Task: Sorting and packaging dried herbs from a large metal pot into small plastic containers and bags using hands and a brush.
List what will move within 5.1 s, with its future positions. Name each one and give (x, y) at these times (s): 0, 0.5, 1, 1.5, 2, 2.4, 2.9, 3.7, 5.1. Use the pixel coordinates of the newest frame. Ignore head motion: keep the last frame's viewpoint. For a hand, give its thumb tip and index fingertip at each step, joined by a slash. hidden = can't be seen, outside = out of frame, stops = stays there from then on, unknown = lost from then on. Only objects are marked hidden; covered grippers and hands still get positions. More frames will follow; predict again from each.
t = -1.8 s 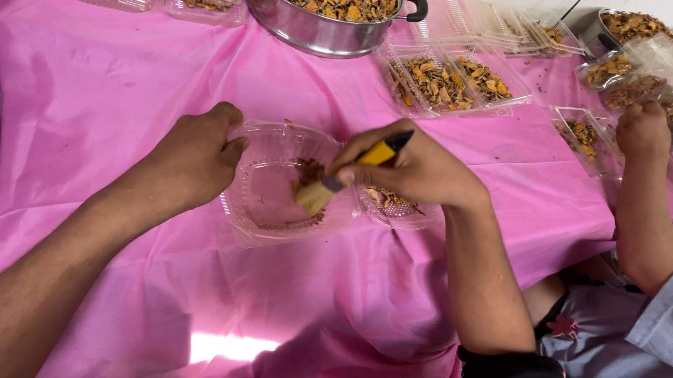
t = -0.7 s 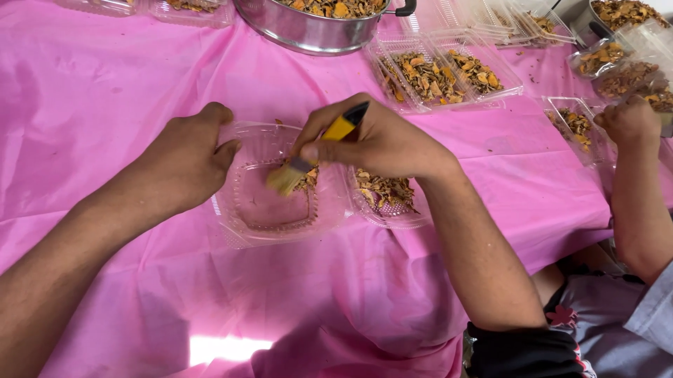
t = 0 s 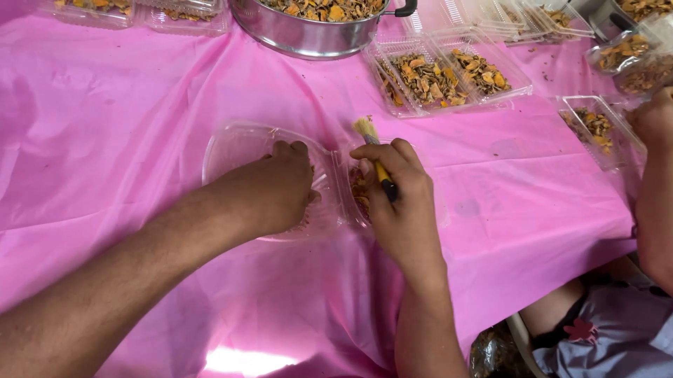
yellow-handled paintbrush: (376, 160) (371, 165) (359, 168) (347, 172) (337, 174) (347, 164) (365, 201) (352, 203) (372, 189)
pinch of dried herb pieces: hidden hidden hidden hidden hidden hidden (275, 156) (270, 136) (269, 155)
left hand: (302, 210)/(282, 146) (290, 201)/(301, 201) (290, 207)/(296, 187) (267, 218)/(260, 215) (264, 213)/(277, 216) (265, 199)/(267, 205) (267, 166)/(280, 182) (270, 144)/(276, 170) (269, 159)/(256, 191)
right hand: (369, 167)/(351, 155) (373, 200)/(341, 155) (366, 201)/(330, 164) (346, 202)/(321, 172) (335, 198)/(311, 177) (341, 185)/(317, 167) (367, 200)/(353, 184) (362, 208)/(352, 192) (382, 204)/(380, 177)

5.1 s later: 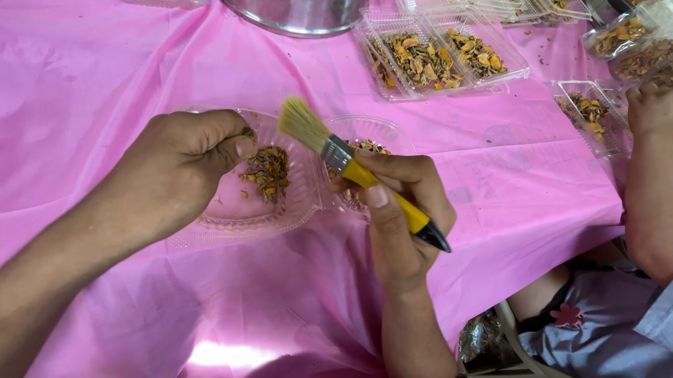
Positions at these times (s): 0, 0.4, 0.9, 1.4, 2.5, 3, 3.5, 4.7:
yellow-handled paintbrush: (363, 174) (318, 197) (307, 219) (368, 177) (366, 132) (298, 184) (293, 134) (360, 157)
pinch of dried herb pieces: (250, 138) (246, 124) hidden hidden hidden hidden hidden hidden
left hand: (250, 142)/(236, 177) (249, 132)/(263, 158) (386, 131)/(359, 145) (221, 114)/(231, 82) (221, 140)/(215, 182) (205, 140)/(198, 106) (193, 146)/(192, 145) (273, 201)/(278, 165)
right hand: (373, 191)/(371, 162) (321, 209)/(312, 185) (301, 224)/(290, 208) (363, 178)/(352, 170) (364, 135)/(361, 118) (288, 192)/(277, 181) (280, 138)/(275, 139) (356, 172)/(336, 160)

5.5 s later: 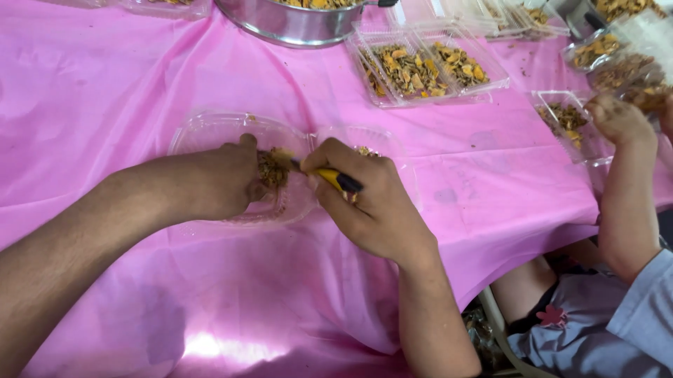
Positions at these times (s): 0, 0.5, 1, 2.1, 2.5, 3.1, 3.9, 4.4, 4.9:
yellow-handled paintbrush: (316, 170) (313, 160) (328, 149) (323, 150) (324, 151) (323, 150) (357, 142) (346, 160) (349, 180)
left hand: (245, 193)/(248, 147) (259, 200)/(253, 164) (256, 187)/(253, 196) (262, 188)/(292, 169) (267, 190)/(277, 183) (271, 186)/(290, 174) (270, 158)/(276, 166) (273, 107)/(265, 125) (268, 113)/(268, 125)
right hand: (313, 176)/(308, 177) (309, 168)/(301, 163) (327, 162)/(312, 156) (323, 168)/(307, 153) (321, 164)/(307, 156) (317, 163)/(306, 157) (349, 149)/(342, 145) (356, 172)/(346, 152) (363, 196)/(358, 175)

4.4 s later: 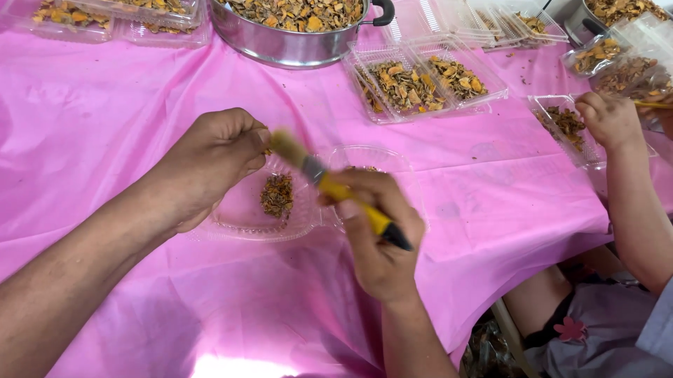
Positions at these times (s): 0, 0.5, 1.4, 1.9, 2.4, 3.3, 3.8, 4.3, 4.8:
yellow-handled paintbrush: (339, 190) (343, 208) (337, 217) (348, 207) (353, 205) (324, 224) (316, 224) (350, 212) (309, 246)
pinch of dried herb pieces: (267, 145) (260, 147) (264, 150) (271, 168) (264, 165) (253, 149) (259, 147) (262, 164) hidden
left hand: (268, 136)/(261, 154) (263, 143)/(263, 154) (265, 150)/(272, 155) (277, 168)/(288, 183) (268, 156)/(274, 170) (246, 144)/(259, 139) (257, 145)/(269, 143) (261, 160)/(261, 182) (350, 152)/(342, 168)
right hand: (349, 201)/(339, 181) (357, 225)/(352, 202) (352, 233)/(341, 220) (366, 231)/(358, 213) (369, 224)/(367, 204) (339, 246)/(329, 226) (329, 247)/(315, 228) (364, 239)/(365, 218) (309, 256)/(298, 242)

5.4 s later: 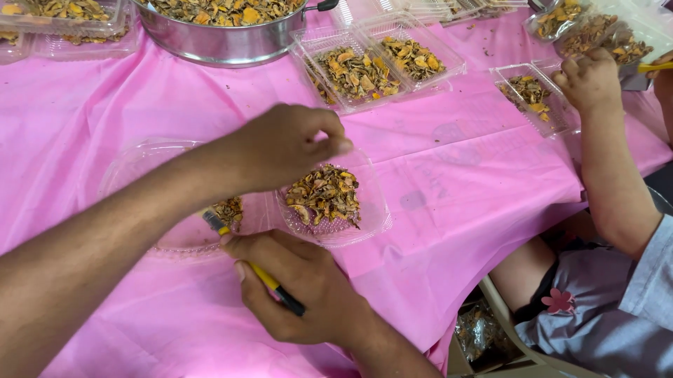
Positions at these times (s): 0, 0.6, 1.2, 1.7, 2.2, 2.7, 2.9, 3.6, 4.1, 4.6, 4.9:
yellow-handled paintbrush: (250, 260) (190, 215) (241, 200) (224, 185) (280, 147) (281, 146) (278, 144) (278, 145) (324, 130) (283, 207) (267, 218)
clear plastic clamshell container: (247, 202) (240, 198) (214, 206) (221, 205) (263, 195) stops
left hand: (351, 143)/(342, 155) (121, 185)/(121, 170) (115, 188)/(94, 206) (119, 189)/(104, 205) (224, 231)/(207, 197) (234, 225)/(235, 198) (236, 222)/(240, 202) (243, 209)/(242, 216) (211, 195)/(231, 196) (200, 156)/(207, 174) (201, 151)/(193, 176)
right hand: (245, 266)/(229, 249) (200, 224)/(171, 212) (249, 205)/(229, 206) (233, 191)/(211, 192) (287, 189)/(241, 162) (284, 192)/(251, 161) (284, 191)/(252, 160) (286, 193)/(251, 158) (318, 137)/(310, 115) (302, 207)/(280, 205) (286, 217)/(266, 219)

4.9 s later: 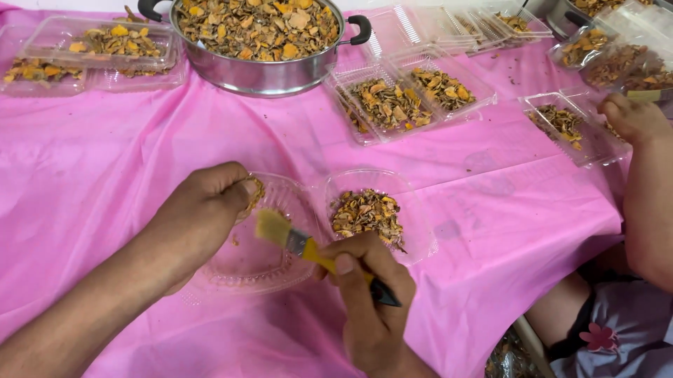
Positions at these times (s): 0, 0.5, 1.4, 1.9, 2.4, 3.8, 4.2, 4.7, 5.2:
yellow-handled paintbrush: (326, 258) (311, 252) (333, 254) (348, 243) (312, 273) (336, 244) (297, 216) (312, 204) (285, 202)
pinch of dried herb pieces: (253, 194) (247, 197) (247, 208) (240, 191) (247, 183) hidden hidden hidden hidden
left hand: (251, 185)/(244, 210) (247, 195)/(260, 209) (250, 210)/(248, 229) (242, 186)/(245, 207) (247, 180)/(247, 198) (244, 183)/(270, 172) (203, 219)/(205, 190) (207, 228)/(200, 189) (188, 216)/(202, 185)
right hand: (345, 258)/(323, 258) (335, 262)/(314, 262) (362, 277)/(334, 259) (376, 259)/(353, 246) (336, 279)/(314, 272) (336, 247)/(333, 239) (305, 224)/(287, 209) (326, 199)/(305, 202) (292, 198)/(272, 208)

